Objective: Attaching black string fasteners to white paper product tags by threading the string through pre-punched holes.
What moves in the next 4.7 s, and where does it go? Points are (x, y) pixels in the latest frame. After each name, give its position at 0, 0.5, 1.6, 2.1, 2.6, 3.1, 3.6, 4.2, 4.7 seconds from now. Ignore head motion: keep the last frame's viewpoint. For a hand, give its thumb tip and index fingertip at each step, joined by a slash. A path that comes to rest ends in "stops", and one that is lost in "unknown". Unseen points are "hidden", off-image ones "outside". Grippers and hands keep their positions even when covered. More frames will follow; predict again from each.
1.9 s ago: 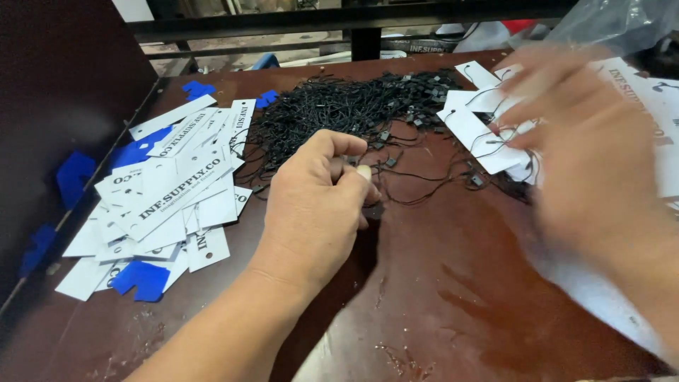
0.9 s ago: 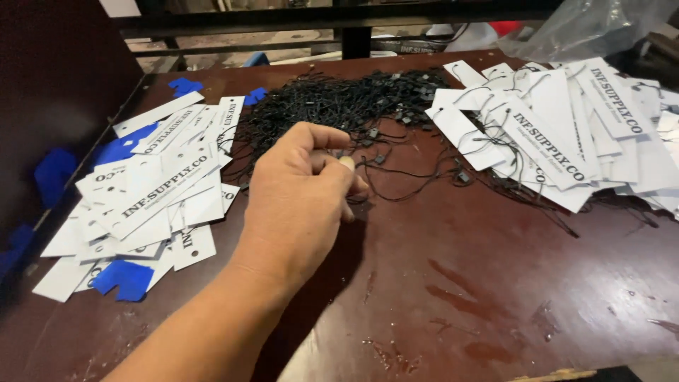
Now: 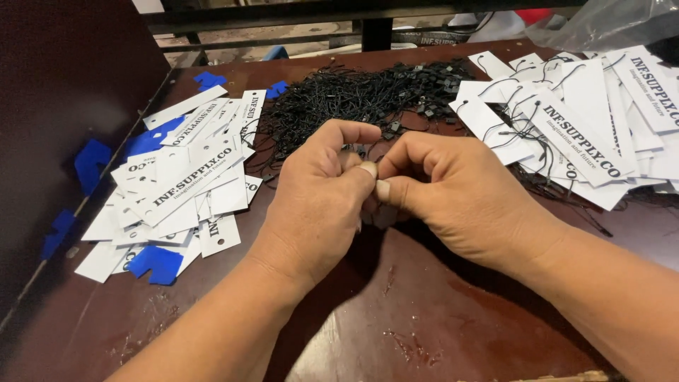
white INF.SUPPLY.CO paper tag: (193, 180) (193, 180) (216, 157) (215, 127) (321, 122) (399, 163) (412, 187) (407, 193) (408, 195)
black string fastener: (378, 189) (406, 172) (412, 188) (413, 188) (413, 189) (421, 179) (421, 180) (422, 184) (425, 184)
left hand: (369, 173)/(384, 144) (303, 145)/(311, 130) (213, 162)/(199, 131) (223, 130)/(207, 115) (320, 132)/(317, 126) (395, 131)/(401, 128) (415, 149)/(429, 129) (405, 161)/(426, 142) (411, 163)/(429, 146)
right hand: (378, 186)/(376, 192) (404, 147)/(411, 159) (418, 150)/(420, 168) (419, 150)/(421, 168) (419, 152)/(424, 168) (428, 134)/(437, 149) (426, 144)/(431, 158) (421, 147)/(429, 163) (429, 146)/(431, 163)

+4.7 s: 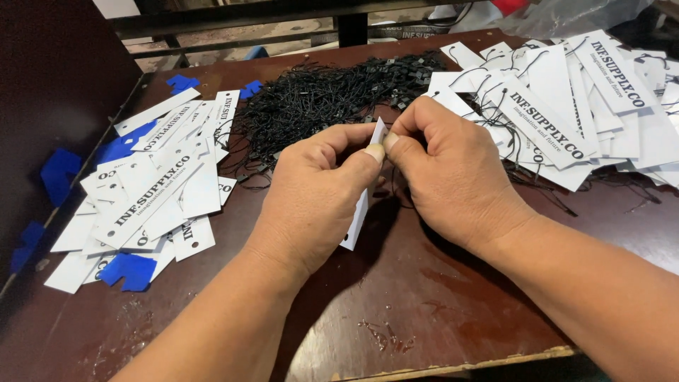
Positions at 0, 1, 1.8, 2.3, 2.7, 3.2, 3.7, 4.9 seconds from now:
white INF.SUPPLY.CO paper tag: (363, 187) (360, 175) (373, 186) (354, 137) (350, 150) (358, 160) (367, 180) (381, 203)
black string fastener: (393, 176) (402, 166) hidden hidden hidden (374, 182) (397, 175) (396, 166)
left hand: (374, 155)/(393, 138) (362, 142)/(382, 129) (370, 163)/(368, 138) (336, 143)/(322, 113) (338, 144)/(332, 108) (341, 124)/(338, 111) (366, 143)/(384, 132) (387, 163)/(392, 157)
right hand: (394, 138)/(396, 155) (398, 131)/(396, 146) (394, 139)/(390, 154) (401, 132)/(403, 147) (385, 151)/(384, 169) (371, 164)/(376, 177) (391, 137)/(392, 153) (395, 140)/(398, 163)

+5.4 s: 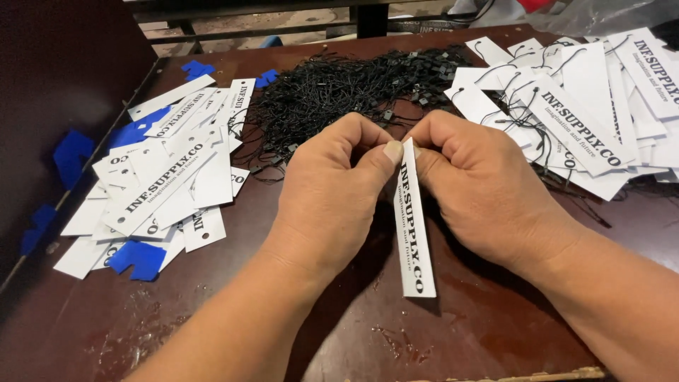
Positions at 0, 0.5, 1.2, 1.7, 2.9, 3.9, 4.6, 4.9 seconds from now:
white INF.SUPPLY.CO paper tag: (413, 219) (399, 220) (429, 165) (439, 158) (479, 119) (518, 74) (667, 43) (667, 70)
black string fastener: hidden hidden (409, 116) (424, 107) (466, 84) (512, 27) (578, 31) (608, 33)
left hand: (395, 149)/(392, 168) (386, 148)/(378, 169) (350, 121)/(338, 134) (297, 111)/(326, 110) (387, 167)/(384, 180) (360, 146)/(355, 137) (352, 151)/(357, 142) (390, 167)/(387, 160)
right hand: (406, 151)/(402, 174) (404, 137)/(417, 184) (442, 119)/(452, 129) (456, 111)/(454, 117) (465, 122)/(476, 88) (507, 99)/(527, 33) (677, 94)/(645, 86) (407, 128)/(391, 119)

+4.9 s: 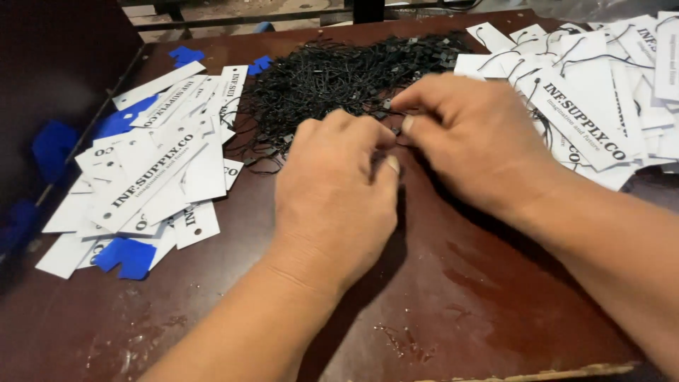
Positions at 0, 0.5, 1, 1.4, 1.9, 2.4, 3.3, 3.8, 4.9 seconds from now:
white INF.SUPPLY.CO paper tag: (150, 178) (150, 178) (150, 178) (150, 178) (150, 178) (150, 178) (150, 178) (150, 178) (165, 168)
black string fastener: (625, 17) (678, 21) stops
black string fastener: hidden hidden hidden hidden hidden hidden (368, 144) (387, 156) (413, 142)
left hand: (391, 159)/(388, 152) (390, 168)/(383, 159) (401, 167)/(412, 107) (365, 120)/(371, 125) (347, 108)/(353, 115) (364, 115)/(366, 123) (355, 122)/(373, 116) (382, 133)/(387, 85) (186, 152)/(150, 161)
right hand: (408, 119)/(392, 109) (429, 92)/(436, 108) (435, 137)/(419, 127) (440, 98)/(431, 100) (513, 72)/(505, 53) (473, 107)/(454, 90) (469, 90)/(452, 92) (396, 144)/(389, 133) (425, 120)/(426, 128)

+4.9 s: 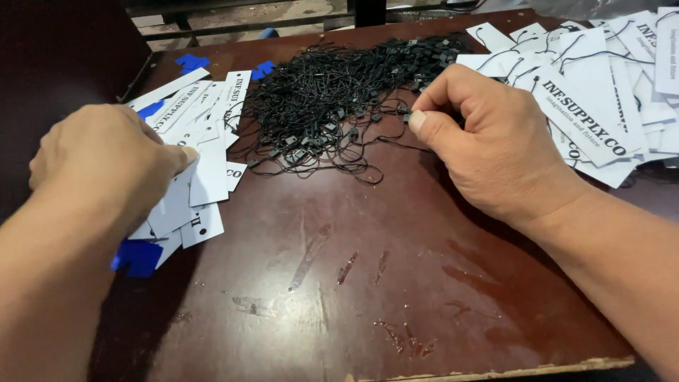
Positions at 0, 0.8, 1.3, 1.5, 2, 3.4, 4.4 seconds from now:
white INF.SUPPLY.CO paper tag: (170, 170) (383, 144) (387, 153) (379, 139) (419, 119) (398, 158) (407, 157)
black string fastener: (410, 140) (428, 146) (420, 150) (419, 149) (451, 156) (420, 151) (420, 153)
left hand: (191, 155)/(156, 165) (381, 102)/(371, 89) (387, 115)/(391, 102) (365, 98)/(361, 93) (391, 135)/(398, 108) (397, 129)/(407, 118) (412, 124)/(424, 116)
right hand: (420, 118)/(422, 127) (431, 106)/(430, 118) (421, 113)/(420, 126) (420, 114)/(422, 124) (466, 75)/(468, 88) (423, 113)/(425, 125) (427, 113)/(428, 129)

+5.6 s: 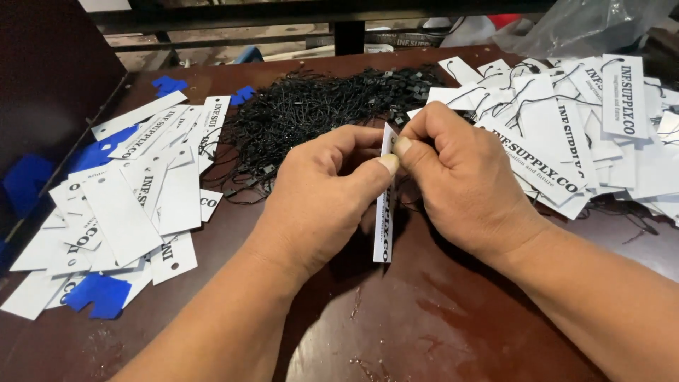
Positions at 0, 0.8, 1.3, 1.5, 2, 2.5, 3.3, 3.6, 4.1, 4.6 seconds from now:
white INF.SUPPLY.CO paper tag: (384, 194) (389, 206) (394, 211) (406, 208) (421, 208) (423, 209) (407, 210) (415, 209) (406, 193) (414, 166)
black string fastener: (400, 175) (390, 167) (385, 155) hidden hidden hidden hidden hidden (377, 149) (377, 130)
left hand: (389, 164)/(405, 147) (379, 165)/(386, 163) (379, 161)/(379, 170) (374, 159)/(375, 170) (376, 158)/(371, 171) (376, 157)/(367, 174) (373, 152)/(370, 171) (373, 155)/(368, 172) (364, 148)/(359, 164) (341, 140)/(338, 151)
right hand: (404, 143)/(406, 159) (400, 151)/(399, 165) (393, 153)/(396, 164) (394, 158)/(392, 171) (397, 160)/(389, 172) (398, 161)/(387, 173) (397, 159)/(381, 170) (401, 160)/(381, 174) (401, 160)/(388, 156) (422, 138)/(419, 135)

